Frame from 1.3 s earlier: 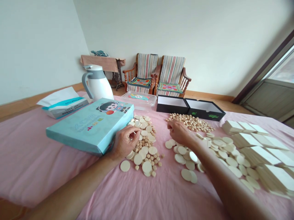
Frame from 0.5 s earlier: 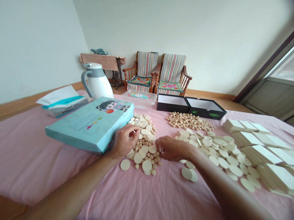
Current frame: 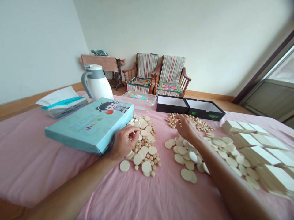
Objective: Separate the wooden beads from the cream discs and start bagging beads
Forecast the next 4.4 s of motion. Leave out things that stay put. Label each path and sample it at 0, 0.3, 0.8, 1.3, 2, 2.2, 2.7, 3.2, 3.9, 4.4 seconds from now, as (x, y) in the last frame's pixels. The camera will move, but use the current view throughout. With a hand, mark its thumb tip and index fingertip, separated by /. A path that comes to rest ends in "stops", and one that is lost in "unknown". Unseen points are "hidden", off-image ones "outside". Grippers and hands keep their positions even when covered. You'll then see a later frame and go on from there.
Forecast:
right hand: (179, 123)/(175, 121) (167, 141)/(164, 141) (163, 155)/(158, 155) (169, 142)/(164, 142) (161, 160)/(157, 157) (164, 154)/(161, 152) (173, 129)/(170, 129) (182, 122)/(177, 119) (162, 135)/(154, 134) (175, 128)/(170, 127)

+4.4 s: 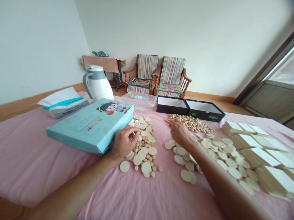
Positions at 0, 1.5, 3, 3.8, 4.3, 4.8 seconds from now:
right hand: (175, 129)/(170, 128) (174, 126)/(166, 122) (157, 145)/(153, 146) (181, 128)/(178, 128) (168, 129)/(164, 129) (159, 128)/(157, 127)

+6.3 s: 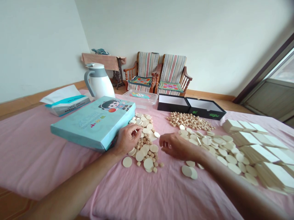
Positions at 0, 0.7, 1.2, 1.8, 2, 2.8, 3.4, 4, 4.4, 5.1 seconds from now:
right hand: (165, 146)/(163, 147) (178, 122)/(177, 121) (179, 126)/(182, 125) (207, 128)/(206, 129) (224, 135)/(225, 136) (161, 161)/(158, 162) (179, 123)/(175, 121) (159, 156)/(156, 156) (173, 133)/(171, 133) (158, 164)/(155, 160)

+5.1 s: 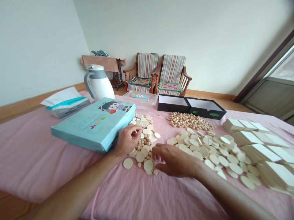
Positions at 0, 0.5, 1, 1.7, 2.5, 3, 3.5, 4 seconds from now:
right hand: (159, 165)/(155, 161) (159, 161)/(158, 160) (176, 123)/(175, 122) (160, 166)/(157, 163) (181, 118)/(178, 117) (164, 153)/(163, 153) (170, 121)/(168, 119) (156, 126)/(152, 126)

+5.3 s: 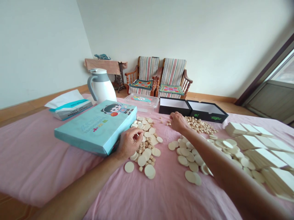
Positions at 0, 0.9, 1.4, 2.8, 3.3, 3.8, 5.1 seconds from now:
round cream disc: (152, 131) (152, 131) (152, 131) (160, 133) (200, 143) (215, 143) (213, 146)
left hand: (143, 134)/(144, 135) (142, 134)/(144, 134) (142, 134)/(145, 134) (143, 134)/(144, 134) (146, 136)/(149, 135) (163, 143)/(166, 140) (146, 135)/(153, 133)
right hand: (173, 121)/(170, 120) (165, 122)/(163, 120) (161, 128)/(157, 127) (162, 132)/(161, 133) (200, 146)/(196, 145) (215, 146)/(211, 145) (214, 147)/(208, 146)

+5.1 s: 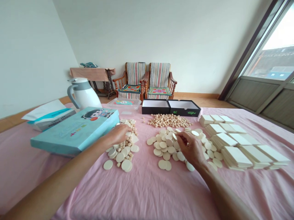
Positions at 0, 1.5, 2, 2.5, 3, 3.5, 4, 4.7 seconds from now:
round cream disc: (126, 165) (126, 165) (122, 164) (130, 151) (146, 141) (146, 141) hidden hidden
round cream disc: (128, 169) (128, 169) (128, 169) (128, 169) (128, 169) (129, 167) (150, 152) (150, 152)
left hand: (126, 135)/(133, 133) (128, 170)/(133, 165) (125, 170)/(131, 164) (133, 152)/(134, 155) (136, 155)/(141, 154) (126, 170)/(131, 169) (143, 145)/(148, 140) (137, 139)/(136, 133)
right hand: (179, 137)/(176, 137) (174, 141)/(171, 140) stops

